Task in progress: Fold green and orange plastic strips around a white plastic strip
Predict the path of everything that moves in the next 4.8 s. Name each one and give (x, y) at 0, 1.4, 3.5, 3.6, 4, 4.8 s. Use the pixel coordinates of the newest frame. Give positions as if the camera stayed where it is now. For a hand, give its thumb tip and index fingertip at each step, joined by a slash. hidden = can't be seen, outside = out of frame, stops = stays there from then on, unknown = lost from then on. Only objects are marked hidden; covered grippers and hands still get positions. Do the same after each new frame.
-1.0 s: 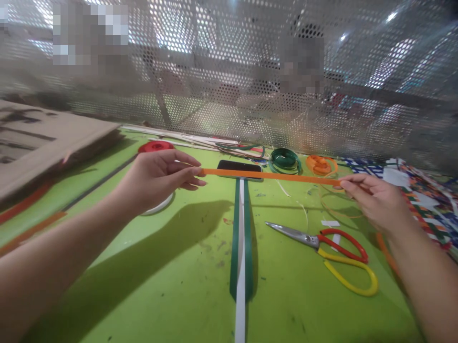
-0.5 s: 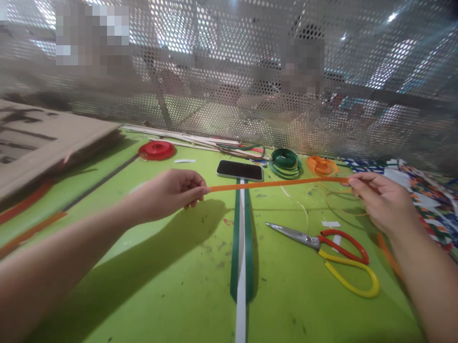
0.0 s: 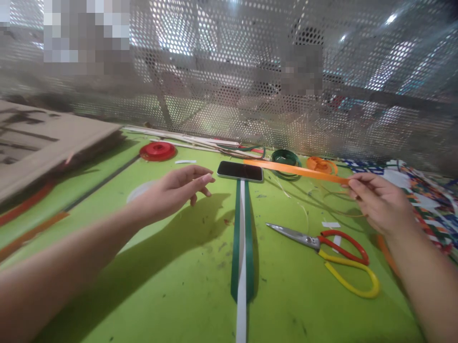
orange plastic strip: (297, 171) (271, 185) (292, 173) (290, 173) (284, 177) (277, 183)
left hand: (212, 178)/(214, 178) (203, 170)/(202, 167) unknown
right hand: (348, 182)/(348, 180) (342, 191)/(340, 189) (349, 184)/(349, 181) (349, 184)/(349, 181) (353, 186)/(353, 184) (357, 186)/(356, 186)

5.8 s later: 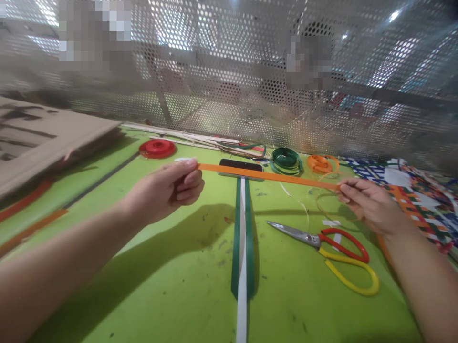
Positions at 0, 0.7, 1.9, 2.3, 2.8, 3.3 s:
orange plastic strip: (269, 176) hidden (193, 202) (194, 204) (195, 197) (203, 200)
red and yellow scissors: (321, 243) (321, 243) (321, 243) (331, 257) (329, 262) (326, 270)

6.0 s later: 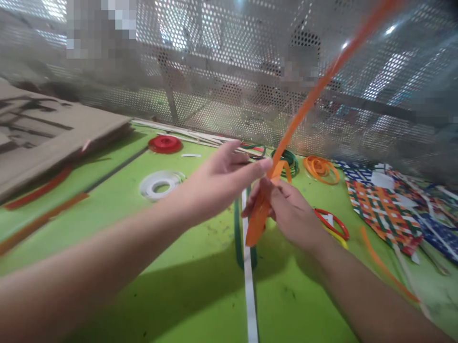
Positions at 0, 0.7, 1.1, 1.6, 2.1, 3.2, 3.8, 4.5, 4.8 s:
orange plastic strip: (279, 157) (274, 216) (270, 211) (235, 205) (261, 209) (326, 213) (325, 195) (284, 232) (281, 237)
right hand: (261, 176)/(256, 199) (251, 226)/(266, 227) (260, 218)/(267, 218) (271, 206)/(268, 213) (284, 206)/(288, 214) (346, 175)/(361, 177) (328, 181)/(340, 175) (268, 226)/(268, 234) (261, 232)/(266, 240)

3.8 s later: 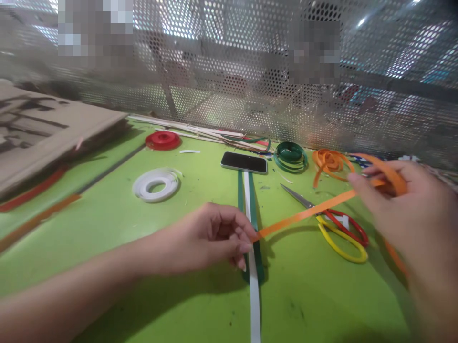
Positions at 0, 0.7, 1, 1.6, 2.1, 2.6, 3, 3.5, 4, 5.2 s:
orange plastic strip: (343, 197) (292, 240) (288, 245) (272, 243) (234, 215) (235, 220) (237, 225) (255, 254) (233, 268) (240, 211)
green plastic strip: (242, 202) (242, 202) (244, 229) stops
left hand: (257, 250)/(255, 248) (241, 212)/(236, 221) (250, 235)/(243, 243) (223, 209)/(211, 219) (180, 152)/(178, 151) (230, 210)/(232, 207) (203, 180)/(210, 179) (223, 193)/(219, 204) (215, 209)/(217, 217) (240, 281)/(234, 296)
right hand: (346, 179)/(362, 172) (272, 232)/(272, 241) (265, 238)/(270, 248) (259, 240)/(266, 248) (267, 242)/(261, 246) (261, 237)/(262, 240) (280, 247)/(276, 245) (283, 248)/(269, 245) (262, 266)/(250, 265) (256, 280)/(267, 295)

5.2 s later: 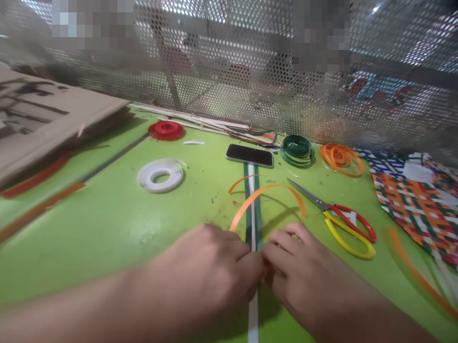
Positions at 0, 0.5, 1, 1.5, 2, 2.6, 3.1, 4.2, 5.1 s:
orange plastic strip: (247, 204) (239, 198) (256, 216) (276, 236) (267, 253) (257, 215) (257, 255) (231, 255) (252, 259)
green plastic strip: (248, 223) (245, 218) (245, 218) (245, 219) (244, 218) (244, 212) (245, 205) (245, 205) (245, 211)
right hand: (263, 272)/(274, 287) (261, 258)/(257, 260) (275, 229)/(280, 188) (260, 229)/(264, 207) (287, 209)/(283, 193) (301, 203)/(293, 201) (259, 221)/(256, 259) (257, 219)/(262, 206) (274, 207)/(275, 213)

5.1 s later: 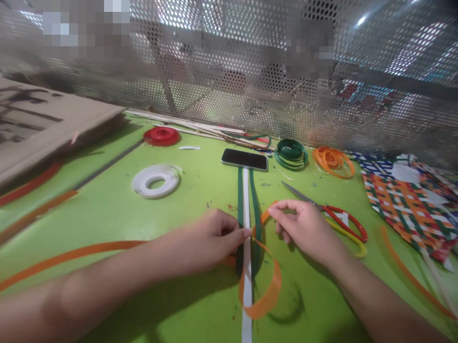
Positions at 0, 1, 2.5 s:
orange plastic strip: (247, 262) (250, 238) (261, 259)
left hand: (254, 237)/(229, 255) (246, 238)/(248, 236) (245, 263)/(234, 277)
right hand: (268, 210)/(270, 215) (266, 214)/(263, 212) (267, 240)/(268, 244)

